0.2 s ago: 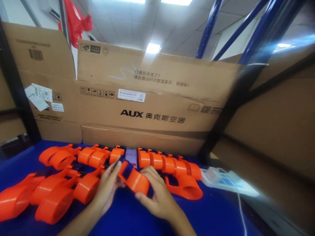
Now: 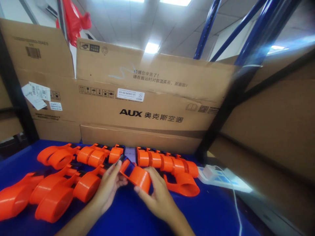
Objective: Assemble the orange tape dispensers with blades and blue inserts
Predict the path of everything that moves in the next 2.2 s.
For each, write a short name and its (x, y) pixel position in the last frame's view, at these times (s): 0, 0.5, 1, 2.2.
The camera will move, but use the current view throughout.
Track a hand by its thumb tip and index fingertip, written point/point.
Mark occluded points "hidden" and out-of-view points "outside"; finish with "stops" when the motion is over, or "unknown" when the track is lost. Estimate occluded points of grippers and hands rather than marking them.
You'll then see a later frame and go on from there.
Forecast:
orange tape dispenser: (137, 177) (172, 194) (224, 214) (205, 206)
left hand: (123, 162)/(125, 164) (137, 177)/(139, 174) (135, 176)/(136, 178) (138, 181)/(137, 189)
right hand: (138, 186)/(140, 173) (184, 191)/(179, 183) (214, 202)/(226, 219) (127, 174)/(133, 162)

